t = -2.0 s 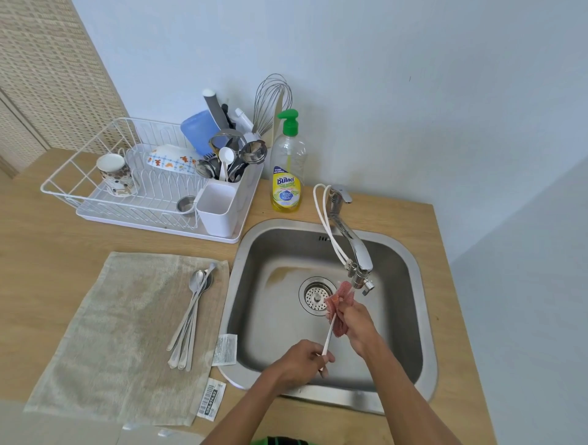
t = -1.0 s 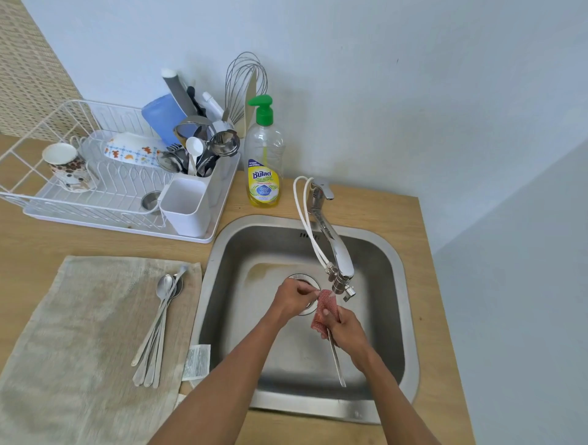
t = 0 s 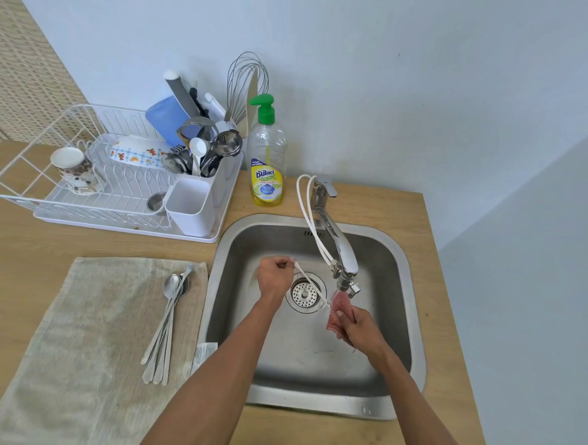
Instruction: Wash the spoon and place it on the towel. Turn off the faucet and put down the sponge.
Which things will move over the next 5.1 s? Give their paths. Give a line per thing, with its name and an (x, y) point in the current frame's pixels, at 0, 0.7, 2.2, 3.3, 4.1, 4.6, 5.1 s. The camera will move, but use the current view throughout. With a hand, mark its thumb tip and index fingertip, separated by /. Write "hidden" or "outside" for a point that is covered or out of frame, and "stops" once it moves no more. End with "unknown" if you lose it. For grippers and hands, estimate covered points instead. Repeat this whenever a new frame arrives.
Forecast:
pink sponge cloth: (339, 312) (334, 305) (345, 304) (387, 240) (382, 219) (388, 229) (388, 229)
long thin small-bowled spoon: (311, 284) (271, 285) (183, 309) hidden hidden hidden hidden
left hand: (293, 260)/(294, 262) (247, 246)/(254, 248) (220, 287)/(224, 286) (349, 282)/(347, 295) (340, 293)/(345, 297) (323, 243)/(337, 257) (343, 248)/(342, 253)
right hand: (340, 313)/(335, 322) (328, 290)/(325, 317) (347, 305)/(349, 326) (398, 228)/(386, 231) (374, 230)/(377, 210) (347, 191)/(342, 205) (332, 191)/(334, 198)

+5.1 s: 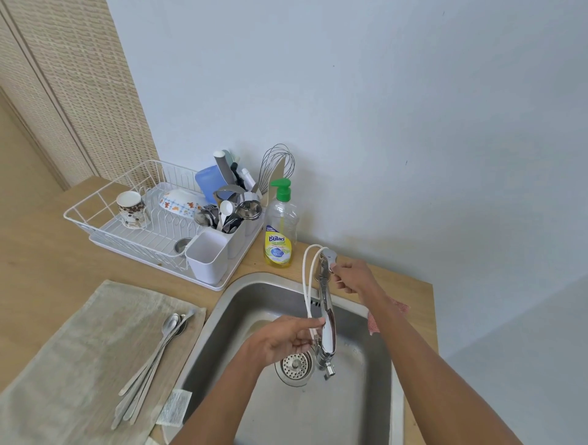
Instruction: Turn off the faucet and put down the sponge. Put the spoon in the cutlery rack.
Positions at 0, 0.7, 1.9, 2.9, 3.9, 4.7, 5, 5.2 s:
long thin small-bowled spoon: hidden hidden hidden hidden (152, 311) (169, 247) (171, 241) (171, 237)
long thin small-bowled spoon: (157, 351) (157, 351) (157, 351) (164, 350) (162, 322) (197, 233) (206, 254) (207, 256)
left hand: (328, 325)/(327, 330) (324, 322)/(323, 332) (231, 380)/(240, 381) (147, 346)/(151, 350) (146, 289)/(146, 293) (161, 220)/(164, 221) (164, 217)/(165, 218) (163, 213)/(165, 214)
right hand: (333, 266)/(333, 273) (332, 283)/(327, 285) (289, 405)/(281, 412) (175, 324)/(176, 333) (174, 304)/(171, 305) (205, 220)/(207, 217) (205, 251)/(206, 248) (203, 257)/(204, 252)

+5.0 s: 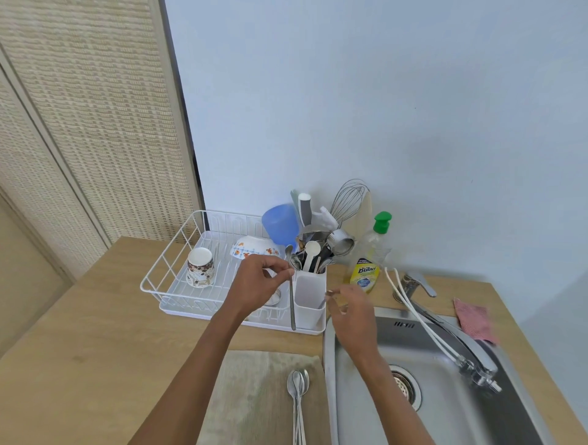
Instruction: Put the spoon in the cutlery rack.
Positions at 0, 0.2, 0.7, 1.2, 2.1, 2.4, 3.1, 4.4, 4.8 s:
long thin small-bowled spoon: (291, 294) (291, 289) (301, 274) (308, 309) (308, 307) (308, 307) (308, 307) hidden hidden
long thin small-bowled spoon: hidden hidden hidden hidden (304, 437) (302, 438) (311, 410) (327, 300) (319, 309)
long steel spoon: hidden hidden hidden hidden (295, 431) (294, 433) (286, 404) (288, 292) (293, 269)
left hand: (291, 271)/(293, 272) (292, 267)/(292, 268) (297, 263)/(297, 262) (303, 309)/(303, 304) (291, 401)/(292, 405) (286, 409)/(293, 412) (291, 381)/(289, 388) (288, 282)/(286, 283) (290, 262)/(290, 255)
right hand: (327, 297)/(327, 293) (323, 303)/(322, 298) (329, 310)/(324, 304) (328, 319)/(323, 314) (301, 396)/(303, 403) (301, 401)/(302, 408) (310, 377)/(311, 382) (333, 302)/(328, 297) (327, 314)/(320, 310)

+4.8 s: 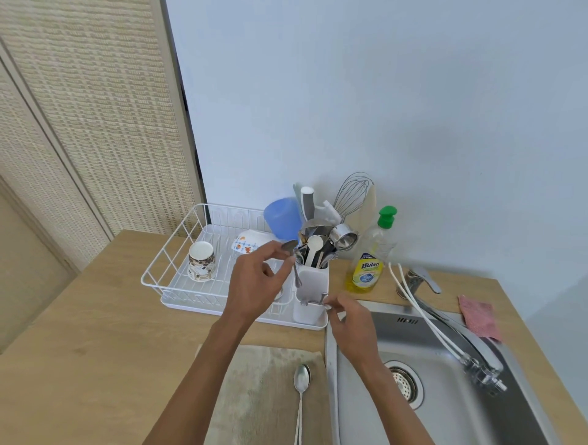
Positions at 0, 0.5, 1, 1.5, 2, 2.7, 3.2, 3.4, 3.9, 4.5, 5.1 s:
long steel spoon: (295, 264) (303, 296) (303, 304) (302, 303) (302, 303) (302, 303) (302, 303) (302, 303) hidden hidden hidden
long steel spoon: (300, 408) (300, 408) (300, 408) (300, 408) (295, 432) (266, 432) (266, 434) (269, 423) (279, 367) (293, 284) (290, 282)
long steel spoon: (300, 410) (300, 410) (300, 410) (300, 410) (298, 433) (290, 436) (302, 429) (306, 415) (312, 363) (352, 265) (327, 293)
left hand: (291, 257)/(292, 249) (303, 290)/(302, 291) (294, 303)/(297, 301) (297, 401)/(296, 404) (291, 404)/(289, 410) (277, 401)/(275, 405) (277, 400)/(276, 405) (279, 390)/(278, 396) (291, 341)/(287, 346) (298, 270)/(293, 270) (295, 271)/(291, 272)
right hand: (329, 310)/(322, 305) (329, 311)/(322, 306) (328, 314)/(323, 304) (317, 380)/(313, 384) (315, 382)/(310, 384) (302, 402)/(313, 396) (303, 389)/(314, 405) (310, 390)/(309, 393) (313, 338)/(315, 343) (360, 254)/(362, 249) (331, 294)/(327, 290)

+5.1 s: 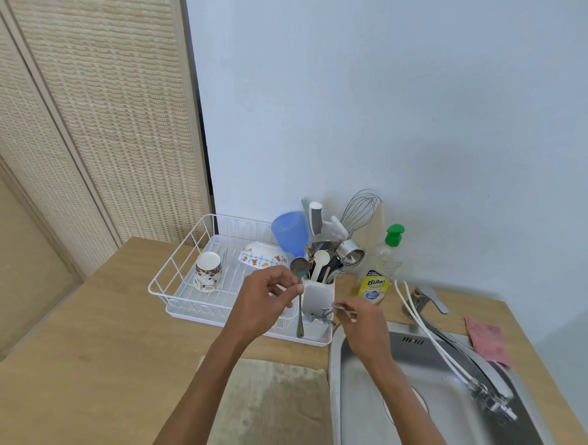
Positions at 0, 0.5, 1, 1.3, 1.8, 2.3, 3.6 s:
long steel spoon: (300, 298) (298, 288) (310, 278) (311, 310) (309, 318) stops
long steel spoon: (334, 310) (332, 322) (331, 323) (332, 323) (332, 325) (331, 324) (330, 320)
left hand: (303, 286)/(299, 287) (298, 276)/(294, 277) (310, 276)/(307, 269) (308, 304)/(309, 301) (302, 312)/(309, 310) (298, 317)/(306, 306) (262, 440)/(251, 396)
right hand: (336, 311)/(332, 307) (336, 328)/(331, 315) (334, 335)/(327, 318) (332, 334)/(327, 317) (330, 335)/(326, 317) (328, 337)/(326, 316) (295, 439)/(311, 403)

